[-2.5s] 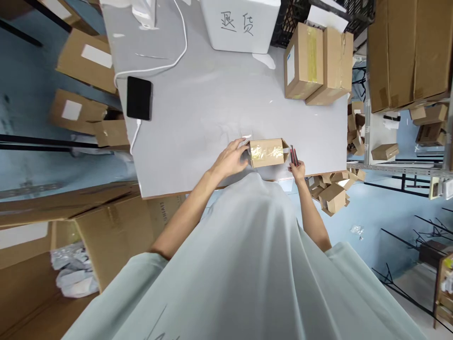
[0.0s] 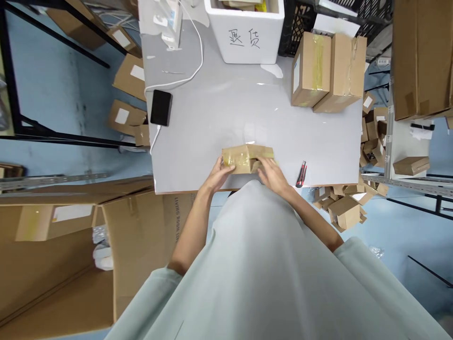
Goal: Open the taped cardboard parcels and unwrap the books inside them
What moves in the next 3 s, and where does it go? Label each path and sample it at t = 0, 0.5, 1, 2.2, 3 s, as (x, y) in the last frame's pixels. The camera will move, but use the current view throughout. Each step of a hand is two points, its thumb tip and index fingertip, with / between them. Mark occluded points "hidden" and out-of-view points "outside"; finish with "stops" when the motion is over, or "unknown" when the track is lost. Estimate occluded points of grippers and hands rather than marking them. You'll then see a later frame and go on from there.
small cardboard box: (247, 159) (244, 159) (247, 170) (250, 168) (247, 161)
left hand: (234, 166)/(232, 154) (226, 159)/(223, 157) (244, 171)/(225, 156) (241, 174)/(244, 161) (247, 172)/(242, 148)
right hand: (260, 169)/(253, 156) (261, 171)/(256, 172) (265, 174)/(264, 174) (278, 164)/(276, 160) (254, 167)/(254, 158)

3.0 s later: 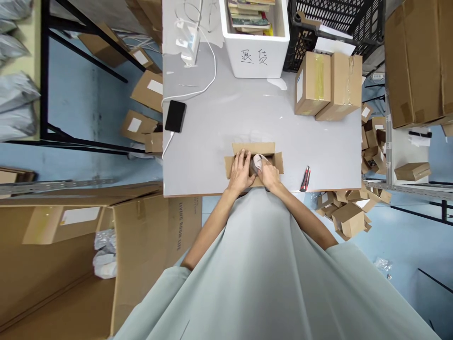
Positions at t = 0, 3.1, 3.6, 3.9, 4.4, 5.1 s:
small cardboard box: (255, 164) (341, 162) stops
small colourful book: hidden (212, 160) (220, 164) (248, 156) (252, 169) (250, 169)
white wrapping sheet: (257, 163) (212, 160) (220, 163) (248, 156) (252, 167) (250, 167)
right hand: (260, 170)/(260, 162) (237, 171)/(236, 168) (229, 170)/(231, 170) (238, 170)/(243, 164) (261, 172)/(257, 172) (251, 173)/(255, 164)

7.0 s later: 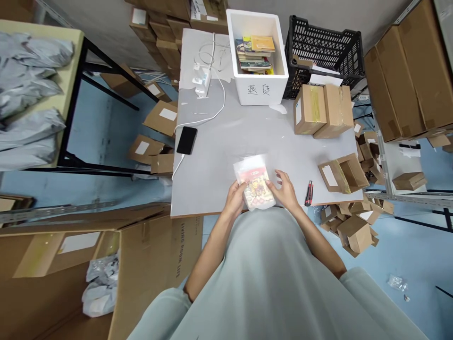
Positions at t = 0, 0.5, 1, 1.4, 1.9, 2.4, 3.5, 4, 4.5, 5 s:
small cardboard box: (343, 175) (343, 175) (343, 175) (343, 175) (343, 175) (343, 175) (343, 175) (343, 175) (343, 175) (354, 169)
small colourful book: (256, 186) (265, 180) (255, 180) (253, 183) (255, 182) (248, 191) hidden (282, 178) stops
white wrapping sheet: (254, 180) (266, 176) (260, 174) (272, 184) (262, 180) (265, 189) (325, 184) (347, 174) (352, 171) (353, 169)
left hand: (250, 179)/(251, 177) (260, 182)/(252, 174) (256, 179)/(254, 180) (247, 181)/(248, 179) (257, 183)/(255, 176) (248, 188)/(247, 183) unknown
right hand: (266, 182)/(270, 172) (267, 184)/(268, 182) (258, 189)/(265, 175) (275, 175)/(273, 178) (253, 186)/(256, 177) (267, 186)/(266, 187) (333, 181)/(330, 178) (351, 179)/(353, 168) (352, 173)/(347, 175) (353, 178)/(348, 173)

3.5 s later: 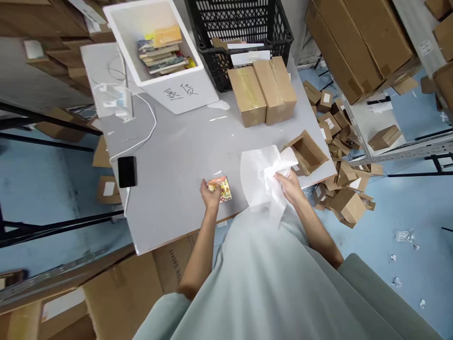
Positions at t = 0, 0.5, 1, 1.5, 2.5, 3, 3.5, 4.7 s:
small colourful book: hidden (230, 184) (230, 184) (230, 184) (217, 193) (207, 201) (200, 195) (199, 182)
white wrapping sheet: (265, 179) (290, 160) (309, 151) (306, 150) hidden hidden hidden hidden
right hand: (273, 174)/(274, 170) (293, 165)/(298, 150) (310, 153)/(307, 155) (306, 159)/(303, 154) (218, 197)/(223, 197) (212, 200)/(213, 196) (209, 196)/(217, 187) (214, 181)/(216, 176)

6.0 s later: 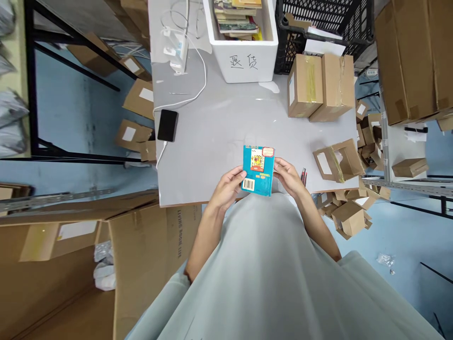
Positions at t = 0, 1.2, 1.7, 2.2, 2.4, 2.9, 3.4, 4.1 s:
small colourful book: (258, 170) (264, 172) (258, 178) (266, 169) (262, 164) (267, 164) (264, 158) (278, 106)
left hand: (248, 172)/(254, 169) (255, 179)/(253, 171) (264, 186)/(268, 183) (259, 176)/(258, 171) (259, 170)/(257, 167) (269, 161)/(266, 153) (268, 143)/(266, 144) (298, 80)/(293, 83)
right hand: (273, 163)/(266, 161) (276, 165)/(276, 163) (269, 168)/(265, 165) (278, 160)/(277, 158) (278, 160)/(279, 156) (277, 155)/(274, 152) (276, 143)/(275, 142) (309, 88)/(306, 88)

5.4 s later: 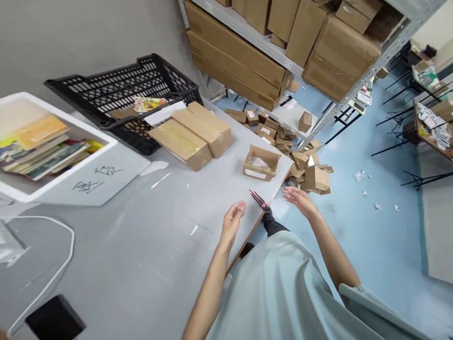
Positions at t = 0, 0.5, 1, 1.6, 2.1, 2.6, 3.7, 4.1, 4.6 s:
small cardboard box: (260, 163) (276, 149) (290, 137) hidden hidden hidden hidden hidden hidden
white wrapping sheet: (260, 163) (274, 150) (286, 138) hidden hidden hidden hidden hidden hidden
larger clear-taped cardboard parcel: (204, 128) (204, 128) (204, 128) (204, 128) (204, 128) (204, 128) (207, 130) (227, 159) (190, 225)
left hand: (245, 207)/(244, 203) (266, 169)/(260, 173) (293, 145)/(290, 147) (292, 163)/(287, 165) (254, 188)/(250, 189) (218, 198)/(220, 195) unknown

